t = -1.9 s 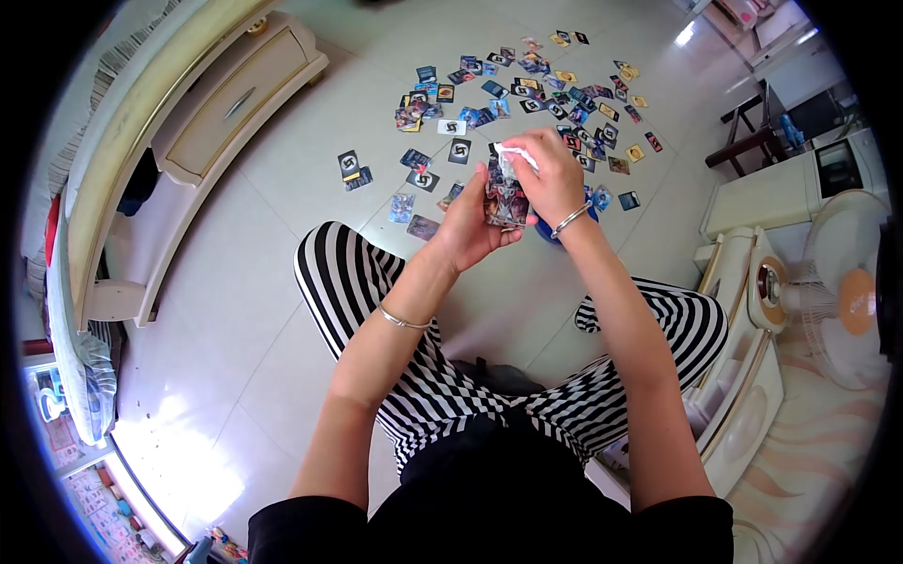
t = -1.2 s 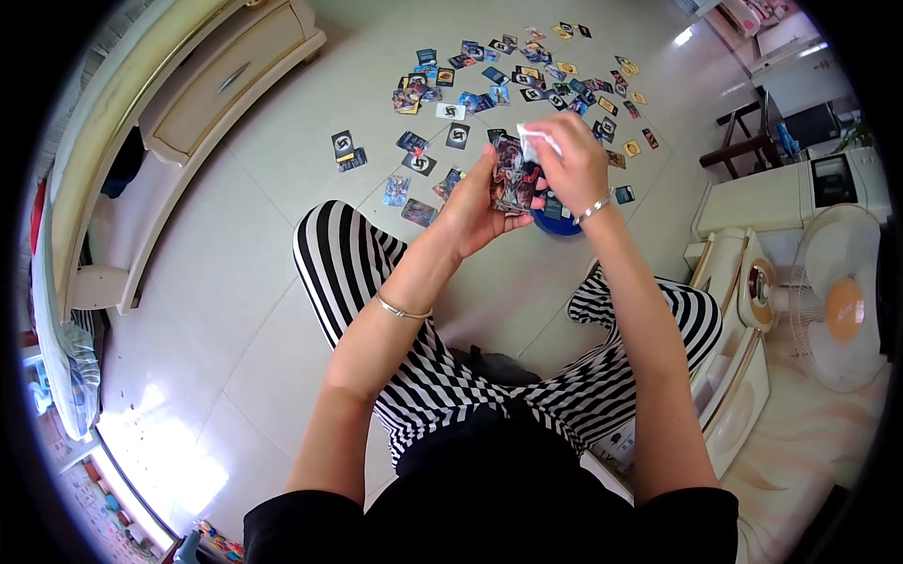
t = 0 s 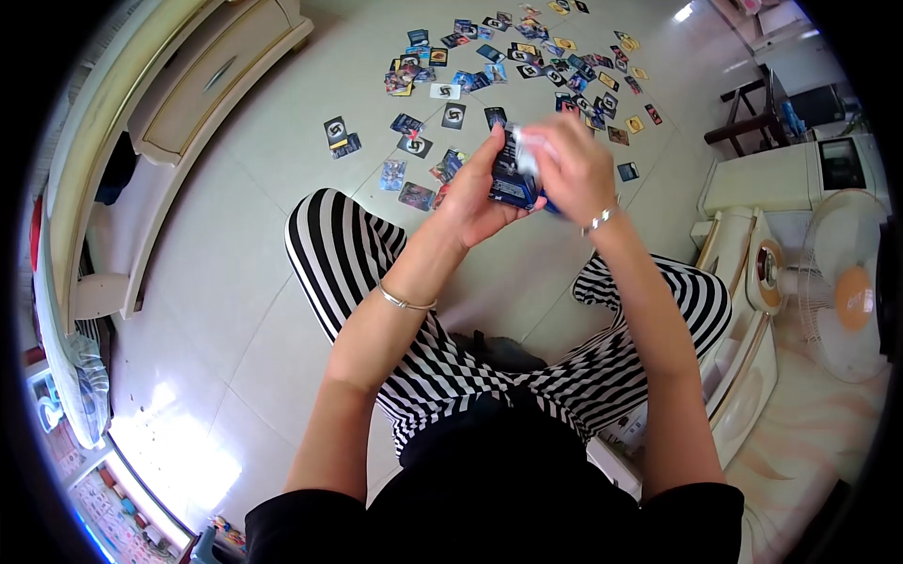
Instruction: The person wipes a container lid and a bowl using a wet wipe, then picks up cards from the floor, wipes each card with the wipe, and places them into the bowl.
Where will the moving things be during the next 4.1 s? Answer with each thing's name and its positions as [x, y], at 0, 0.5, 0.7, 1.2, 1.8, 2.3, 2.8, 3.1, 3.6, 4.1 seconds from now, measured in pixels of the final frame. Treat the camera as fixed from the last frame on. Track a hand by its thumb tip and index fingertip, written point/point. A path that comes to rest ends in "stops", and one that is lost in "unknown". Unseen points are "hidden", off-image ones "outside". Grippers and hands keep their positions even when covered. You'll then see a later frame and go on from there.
white wet wipe: [526, 152] [543, 149] [528, 217] [548, 229] [576, 218] [576, 218] [568, 213] [551, 184] [551, 152] hidden
trading card with gray and red artwork: [512, 172] [507, 156] [506, 156] [522, 174] [554, 175] [562, 194] [561, 186] stops
left hand: [493, 130]/[536, 144] [480, 121]/[526, 134] [482, 121]/[525, 135] [523, 145]/[528, 159] [551, 176]/[552, 177] [557, 187]/[556, 185] [559, 182]/[558, 183] [539, 156]/[537, 159] [528, 128]/[527, 129] [527, 138]/[525, 139]
right hand: [541, 145]/[531, 136] [545, 136]/[543, 128] [521, 206]/[526, 198] [545, 189]/[537, 203] [572, 178]/[568, 188] [573, 195]/[575, 205] [568, 188]/[566, 198] [550, 155]/[546, 166] [540, 121]/[542, 129] [542, 136]/[549, 136]

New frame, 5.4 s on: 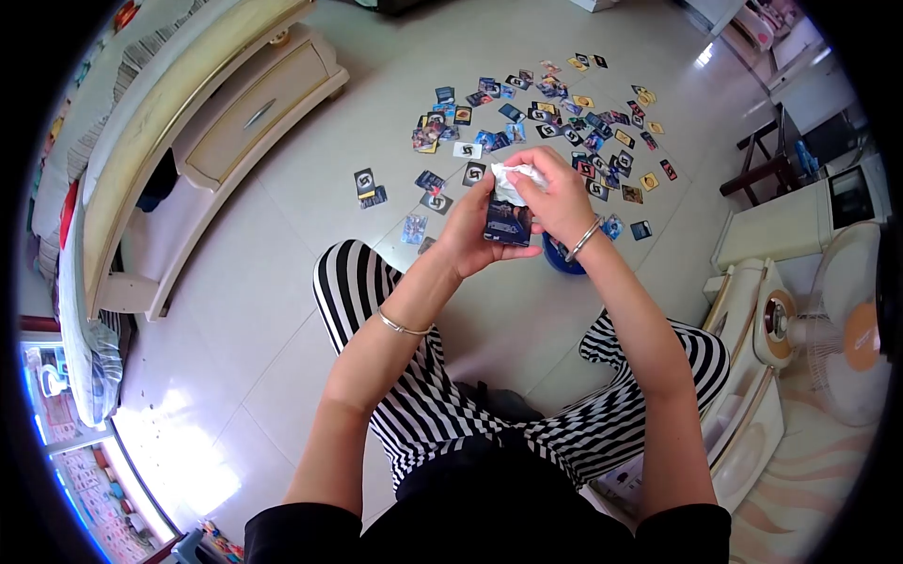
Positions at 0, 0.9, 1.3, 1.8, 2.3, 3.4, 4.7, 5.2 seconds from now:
white wet wipe: [512, 180] [511, 178] [533, 183] [531, 225] [496, 254] [538, 182] [515, 250] [489, 240]
trading card with gold and orange artwork: [508, 217] [510, 219] [506, 211] [507, 224] [504, 208] [511, 207] [496, 198] [495, 195]
left hand: [488, 176]/[528, 188] [492, 175]/[536, 191] [486, 167]/[533, 188] [515, 181]/[535, 185] [489, 170]/[528, 178] [490, 173]/[529, 176] [472, 163]/[513, 161] [472, 165]/[512, 165]
right hand: [516, 176]/[516, 169] [527, 183]/[519, 174] [546, 186]/[537, 180] [535, 201]/[533, 188] [507, 248]/[499, 237] [540, 173]/[540, 162] [519, 243]/[513, 237] [504, 237]/[494, 233]

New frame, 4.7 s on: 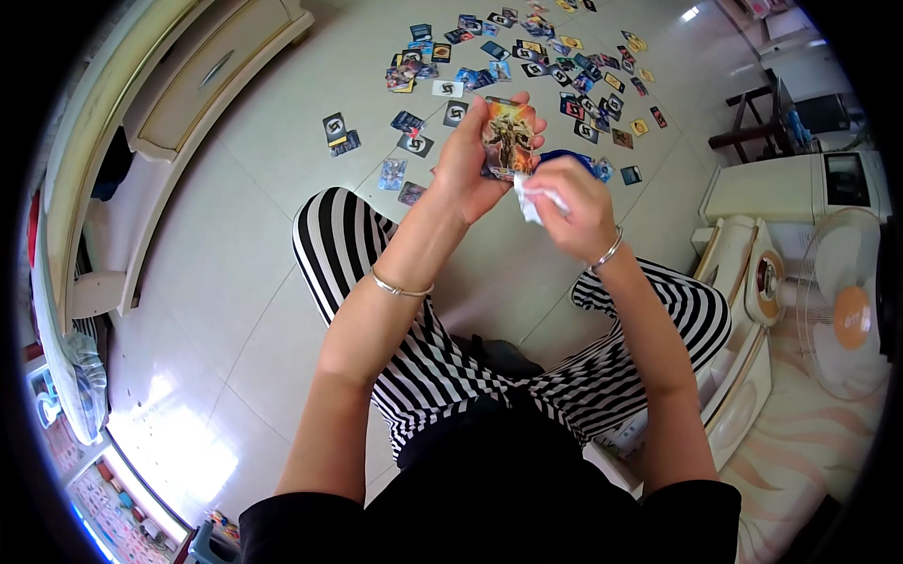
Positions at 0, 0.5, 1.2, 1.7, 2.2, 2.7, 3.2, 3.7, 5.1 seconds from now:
white wet wipe: [533, 200] [504, 188] [521, 216] [508, 164] [528, 160] [548, 161] [547, 164] [559, 180] [566, 212]
trading card with gold and orange artwork: [508, 140] [507, 135] [511, 143] [511, 140] [548, 102] [529, 113] [533, 123] [552, 148] [562, 189]
left hand: [478, 98]/[528, 98] [479, 101]/[527, 102] [482, 103]/[535, 104] [486, 101]/[535, 111] [527, 127]/[540, 116] [492, 99]/[551, 115] [496, 114]/[543, 134] [543, 142]/[557, 142] [558, 194]/[557, 189]
right hand: [537, 192]/[533, 185] [520, 185]/[512, 180] [540, 221]/[531, 220] [533, 158]/[523, 149] [531, 143]/[529, 134] [539, 147]/[537, 135] [552, 161]/[547, 156] [563, 169]/[557, 161] [570, 198]/[567, 208]

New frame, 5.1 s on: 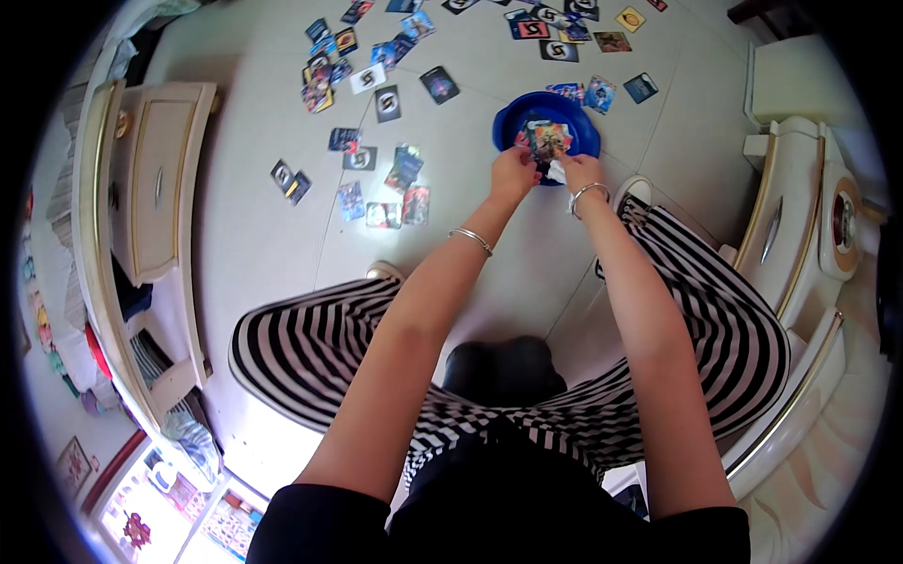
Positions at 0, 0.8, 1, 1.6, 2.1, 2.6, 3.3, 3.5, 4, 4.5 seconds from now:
white wet wipe: [559, 173] [433, 239] [428, 231] [434, 233] [381, 251] [295, 402] [243, 329] [320, 407] [328, 407] [263, 353]
trading card with red artwork: [415, 206] [415, 206] [414, 200] [412, 200] [340, 222] [309, 308] [294, 335] [284, 313] [283, 312] [287, 340]
left hand: [533, 163]/[532, 153] [405, 219]/[402, 215] [406, 209]/[402, 205] [413, 206]/[414, 206] [285, 215]/[341, 195] [257, 311]/[316, 314] [229, 320]/[277, 330] [221, 308]/[266, 298] [221, 309]/[269, 296] [232, 321]/[281, 307]
right hand: [557, 155]/[560, 166] [414, 217]/[421, 222] [413, 209]/[418, 218] [414, 210]/[424, 218] [351, 233]/[359, 208] [310, 399]/[289, 406] [256, 328]/[231, 328] [337, 403]/[311, 411] [326, 398]/[311, 396] [241, 348]/[242, 326]

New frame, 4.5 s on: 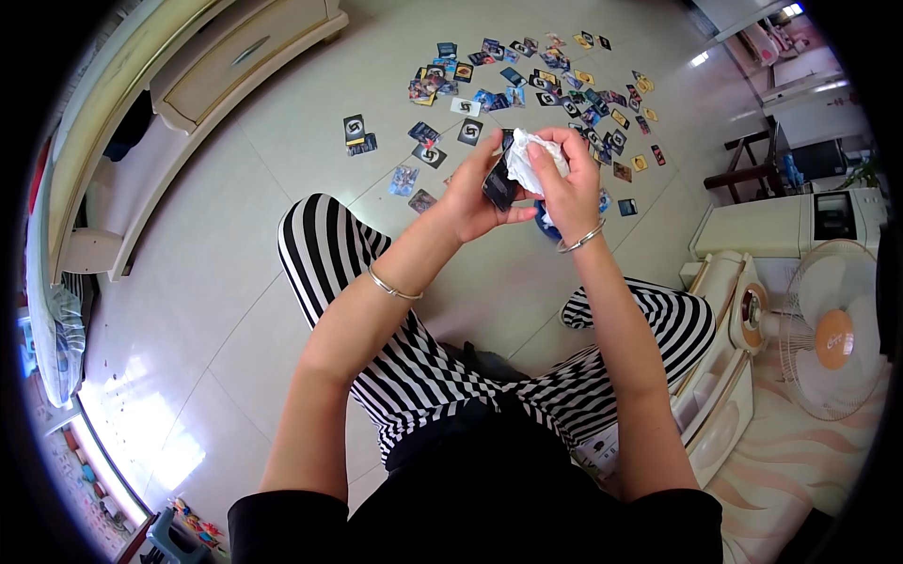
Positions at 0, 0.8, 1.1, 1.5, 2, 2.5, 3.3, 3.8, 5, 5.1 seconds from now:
white wet wipe: [531, 159] [535, 143] [515, 190] [514, 234] [498, 241] [490, 236] [557, 236] [569, 233] [471, 205] [468, 205]
trading card with red artwork: [501, 176] [516, 180] [508, 172] [505, 167] [507, 171] [496, 170] [551, 190] [568, 207] [556, 212] [556, 212]
left hand: [502, 132]/[537, 153] [504, 137]/[542, 149] [501, 137]/[541, 143] [487, 124]/[532, 130] [493, 128]/[537, 135] [487, 130]/[526, 135] [535, 192]/[538, 190] [563, 210]/[557, 200] [460, 185]/[455, 177] [458, 183]/[454, 173]
right hand: [539, 143]/[538, 137] [536, 140]/[534, 129] [523, 193]/[516, 186] [521, 234]/[517, 224] [506, 244]/[501, 231] [491, 228]/[495, 219] [561, 208]/[552, 217] [575, 217]/[571, 224] [468, 181]/[467, 184] [464, 182]/[465, 184]

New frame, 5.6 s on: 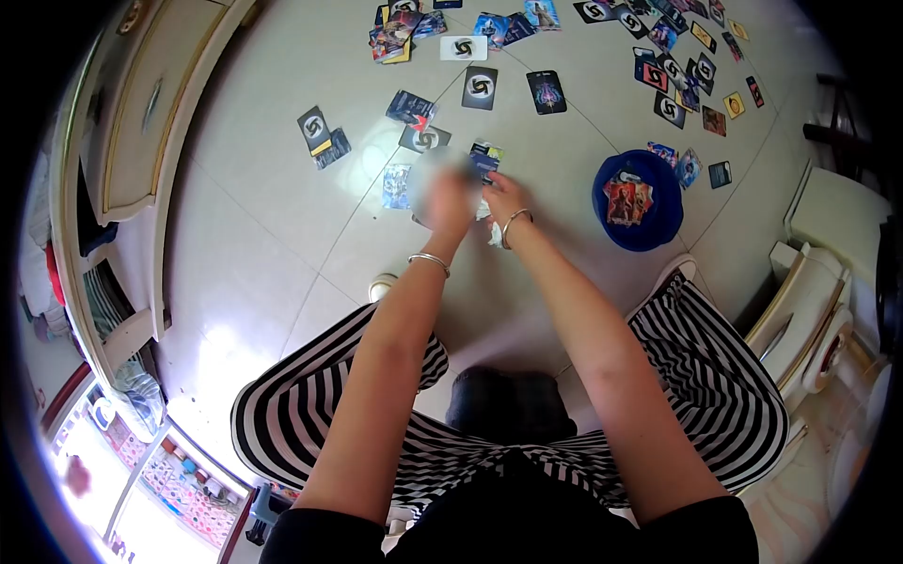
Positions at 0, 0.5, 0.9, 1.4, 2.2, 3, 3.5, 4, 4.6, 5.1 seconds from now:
white wet wipe: [490, 221] [533, 229] [596, 347] [555, 462] [536, 508] [519, 507] [552, 463] [497, 525] [523, 492] [553, 488]
trading card with purple artwork and blue-green back: [477, 169] [488, 198] [549, 355] [532, 409] [535, 406] [517, 398] [504, 424] [512, 410] [521, 424] [515, 404]
left hand: [469, 187]/[457, 176] [487, 216]/[493, 209] [529, 394]/[576, 363] [480, 437]/[557, 443] [488, 446]/[583, 424] [454, 438]/[558, 427] [442, 450]/[535, 459] [470, 427]/[561, 431] [467, 434]/[556, 448] [487, 416]/[560, 423]
right hand: [479, 189]/[487, 178] [537, 200]/[529, 207] [586, 355]/[598, 334] [560, 460]/[558, 466] [557, 504]/[552, 517] [532, 505]/[528, 507] [553, 468]/[570, 454] [519, 524]/[511, 532] [536, 490]/[532, 495] [562, 488]/[570, 482]

